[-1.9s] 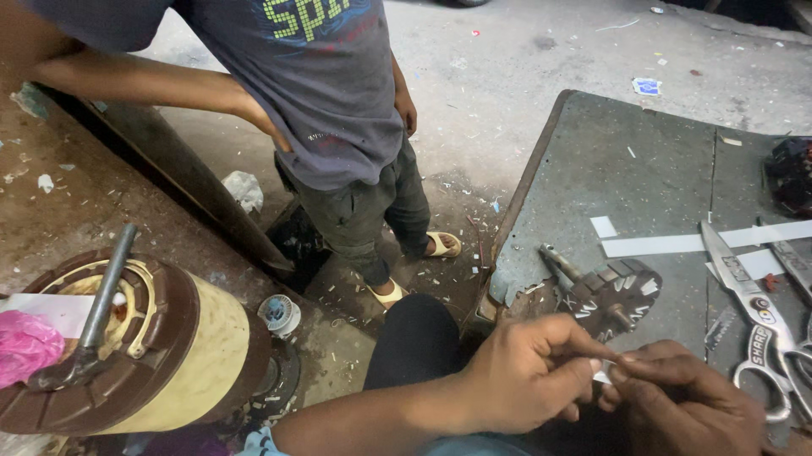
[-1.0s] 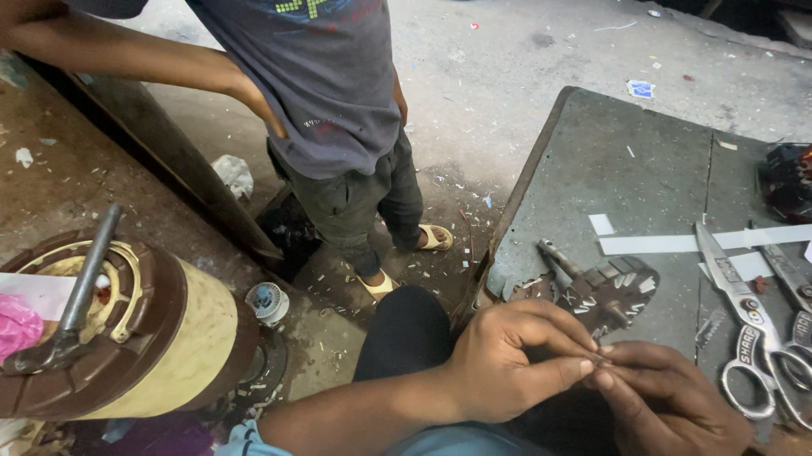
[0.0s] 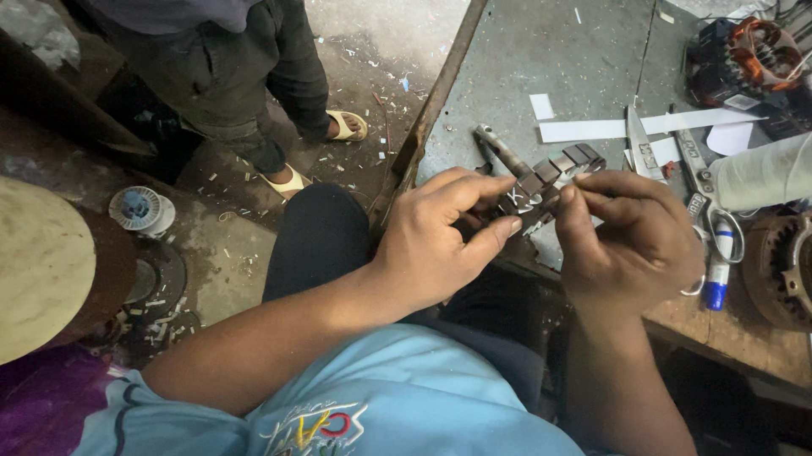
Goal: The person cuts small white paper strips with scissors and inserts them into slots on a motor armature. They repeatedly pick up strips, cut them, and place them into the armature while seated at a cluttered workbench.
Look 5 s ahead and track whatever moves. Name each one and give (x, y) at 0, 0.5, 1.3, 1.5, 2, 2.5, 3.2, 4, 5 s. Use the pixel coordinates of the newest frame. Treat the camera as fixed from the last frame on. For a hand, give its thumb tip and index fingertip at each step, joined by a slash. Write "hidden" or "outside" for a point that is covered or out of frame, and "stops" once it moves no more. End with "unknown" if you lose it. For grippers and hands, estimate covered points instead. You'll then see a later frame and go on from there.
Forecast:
slotted motor armature with shaft: (546, 185) (565, 182) (621, 167) stops
large silver scissors: (647, 162) (647, 162) (682, 214) (714, 261) (572, 292) (557, 285) (544, 288) (562, 273) (666, 173)
small folded white paper piece: (565, 185) (567, 200) (571, 197) (578, 198) (589, 200) (598, 207) (600, 217) (592, 216) (574, 264)
left hand: (513, 224)/(510, 181) (522, 232)/(527, 184) (561, 197)/(572, 173) (572, 204)/(589, 175) (585, 207)/(601, 179) (592, 217)/(604, 188) (591, 223)/(598, 198) (580, 226)/(588, 203) (572, 277)/(567, 258)
right hand: (570, 184)/(584, 205) (574, 206)/(587, 216) (695, 255)/(689, 253) (676, 320)/(671, 302) (498, 358)/(521, 342) (484, 352)/(512, 336) (488, 320)/(509, 332) (505, 311)/(528, 324) (575, 288)/(585, 275)

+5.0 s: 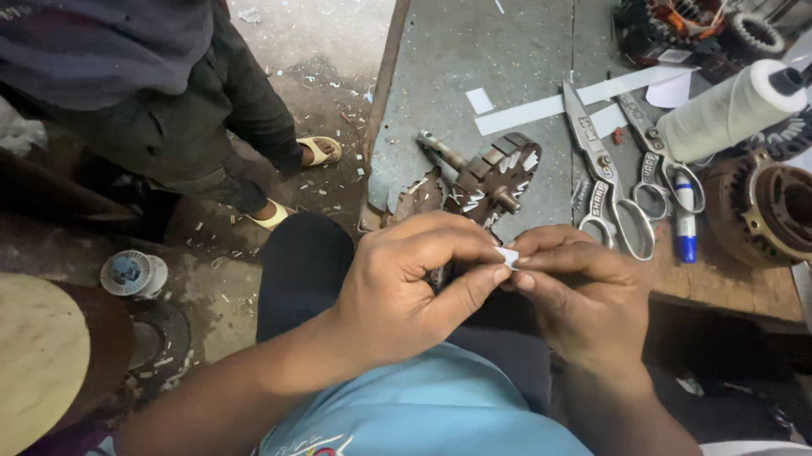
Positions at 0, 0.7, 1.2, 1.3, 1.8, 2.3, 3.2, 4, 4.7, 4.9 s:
slotted motor armature with shaft: (495, 175) (479, 186) (479, 185) (477, 183) (479, 183) (484, 171) stops
large silver scissors: (604, 168) (604, 168) (604, 168) (604, 168) (604, 168) (604, 168) (522, 289) (494, 288) (491, 291) (490, 294)
small folded white paper piece: (506, 257) (504, 186) (498, 184) (495, 183) (505, 188) (465, 194) (495, 198) (509, 210) (508, 214) (506, 217)
left hand: (496, 274)/(488, 256) (462, 234)/(442, 188) (459, 233)/(446, 191) (458, 232)/(446, 190) (474, 221)/(462, 176) (447, 199)/(458, 157) (485, 207)/(493, 177) (495, 219)/(504, 192) (491, 227)/(497, 199) (488, 230)/(498, 205)
right hand: (519, 279)/(526, 264) (509, 189)/(526, 204) (493, 185)/(511, 199) (495, 191)/(512, 195) (509, 202)/(525, 202) (578, 239)/(620, 224) (466, 340)/(486, 335) (443, 326)/(478, 330) (457, 324)/(478, 328) (459, 323)/(479, 328)

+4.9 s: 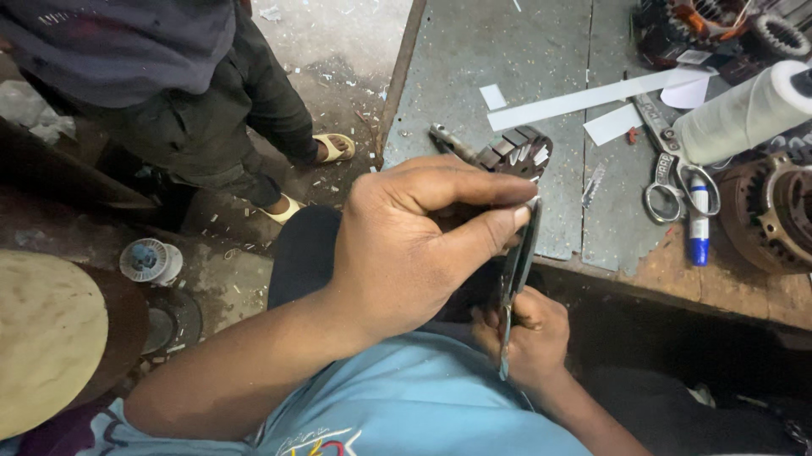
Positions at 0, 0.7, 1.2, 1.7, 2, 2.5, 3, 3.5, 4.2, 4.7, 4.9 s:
slotted motor armature with shaft: (515, 155) (515, 155) (515, 155) (515, 155) (515, 155) (490, 159) (491, 163) (494, 162) (504, 181) (494, 195) (501, 204)
large silver scissors: (513, 281) (630, 182) (623, 164) stops
small folded white paper piece: (532, 203) (518, 221) (535, 249) (533, 248) (505, 245) (505, 164) (498, 166) hidden hidden hidden hidden
left hand: (514, 216)/(524, 190) (510, 222)/(502, 209) (522, 253)/(513, 238) (512, 267)/(507, 258) (490, 260)/(488, 251) (467, 202)/(454, 161) (466, 205)/(458, 165) (467, 206)/(458, 166) (498, 168)/(477, 151) (458, 188)/(459, 158) (473, 213)/(470, 177)
right hand: (474, 315)/(495, 321) (597, 236)/(612, 231) (570, 284)/(571, 236) (555, 270)/(552, 253) (518, 265)/(528, 261) (507, 168)/(530, 185) (494, 171)/(517, 171) (498, 174)/(518, 152) (521, 211)/(547, 192) (437, 245)/(524, 141) (439, 242)/(533, 159)

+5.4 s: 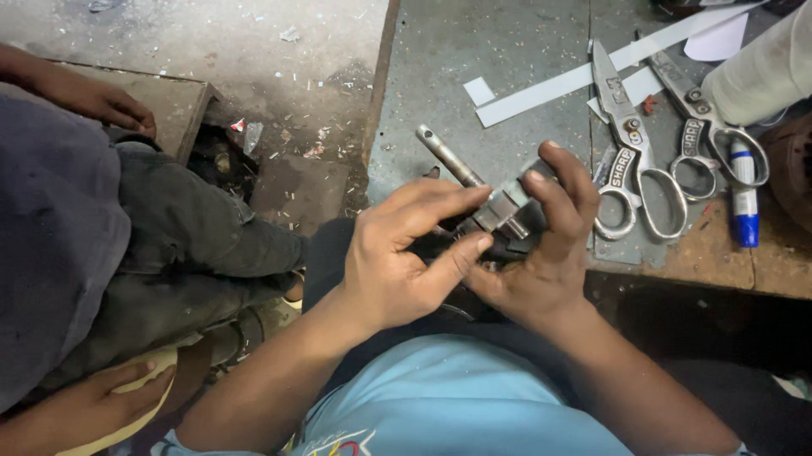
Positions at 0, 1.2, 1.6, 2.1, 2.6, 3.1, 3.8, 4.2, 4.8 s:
slotted motor armature with shaft: (505, 206) (481, 193) (473, 202) (475, 199) (475, 199) (489, 197) (505, 213) outside outside
small folded white paper piece: hidden hidden hidden hidden hidden (613, 185) (596, 185) (609, 184) (601, 208)
left hand: (483, 242)/(481, 191) (473, 168)/(480, 159) (449, 140)/(452, 133) (465, 248)/(457, 245) (486, 269)/(487, 251) (434, 195)/(445, 154) (456, 163)/(482, 141) outside unknown
right hand: (454, 241)/(535, 178) (496, 190)/(507, 190) (487, 186)/(502, 188) (507, 259)/(503, 232) (536, 258)/(531, 237) (608, 210)/(627, 205) (601, 204)/(622, 192) (613, 200)/(628, 191) (605, 221)/(617, 218)

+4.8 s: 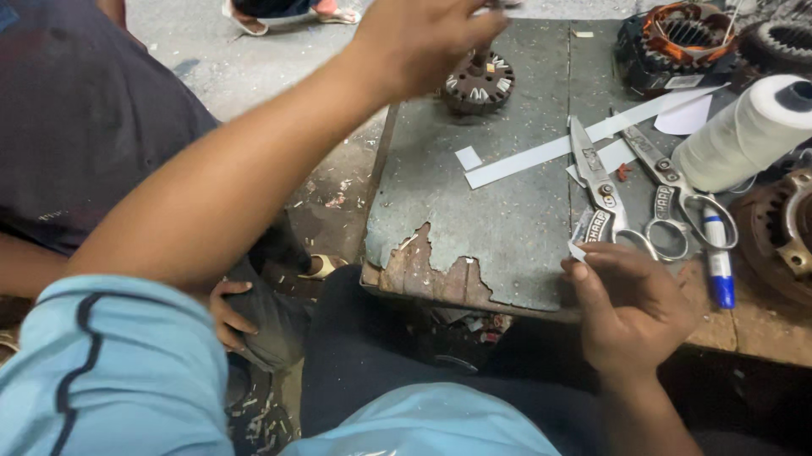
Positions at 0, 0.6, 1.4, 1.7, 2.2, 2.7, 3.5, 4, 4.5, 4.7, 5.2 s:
small folded white paper piece: (576, 252) (561, 264) (592, 237) (570, 260) (501, 259) (504, 269) (514, 269) (519, 276) (521, 280) (520, 280) (510, 267)
small flat white paper rectangle: (468, 157) (463, 222) (416, 283) (441, 274) (475, 257) (498, 272) (508, 268) (512, 279) (513, 283) (512, 283) (502, 270)
right hand: (580, 263)/(591, 262) (561, 276)/(577, 266) (601, 252)/(595, 250) (574, 258)/(577, 251) (506, 272)/(521, 241) (517, 285)/(541, 244) (527, 272)/(531, 270) (538, 278)/(539, 266) (533, 280)/(532, 271) (532, 281)/(531, 273) (535, 278)/(539, 264)

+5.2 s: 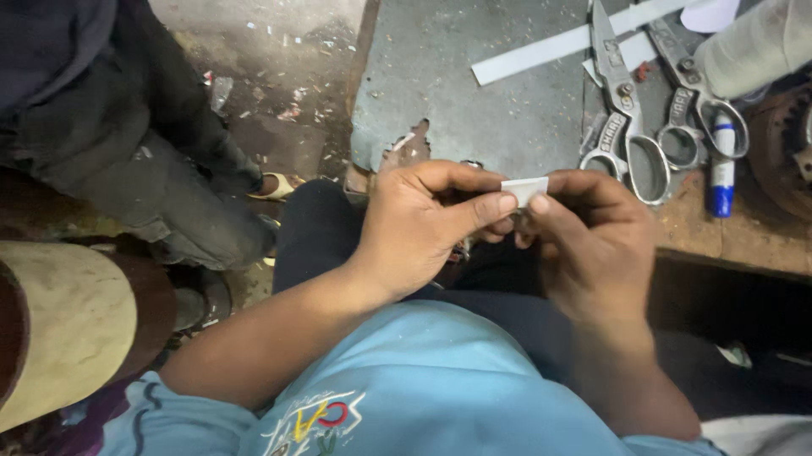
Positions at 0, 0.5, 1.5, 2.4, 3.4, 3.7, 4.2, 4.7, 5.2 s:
large silver scissors: (623, 99) (687, 153) (524, 229) (520, 226) (635, 204) (720, 150) (732, 149) (728, 153) (702, 146)
small folded white paper piece: (524, 191) (541, 180) (526, 156) (527, 164) (536, 224) (613, 163) (604, 186) (601, 191) (568, 187)
small flat white paper rectangle: (523, 191) (537, 181) (526, 156) (525, 165) (530, 222) (504, 164) (463, 70) stops
long white paper strip: (596, 33) (596, 33) (596, 33) (596, 33) (596, 33) (596, 33) (624, 43) (641, 84) (627, 83)
left hand: (504, 201)/(510, 186) (511, 186)/(513, 174) (508, 166)/(506, 152) (509, 170)/(511, 156) (519, 234)/(505, 220) (473, 79)/(482, 70) (516, 177)/(494, 117) (485, 201)/(489, 187) (460, 161)/(463, 144)
right hand: (551, 204)/(555, 189) (592, 188)/(628, 169) (479, 298)/(495, 295) (467, 284)/(488, 292) (545, 232)/(546, 230) (621, 174)/(623, 183) (613, 190)/(618, 196) (611, 197)/(613, 202) (575, 198)/(587, 195)

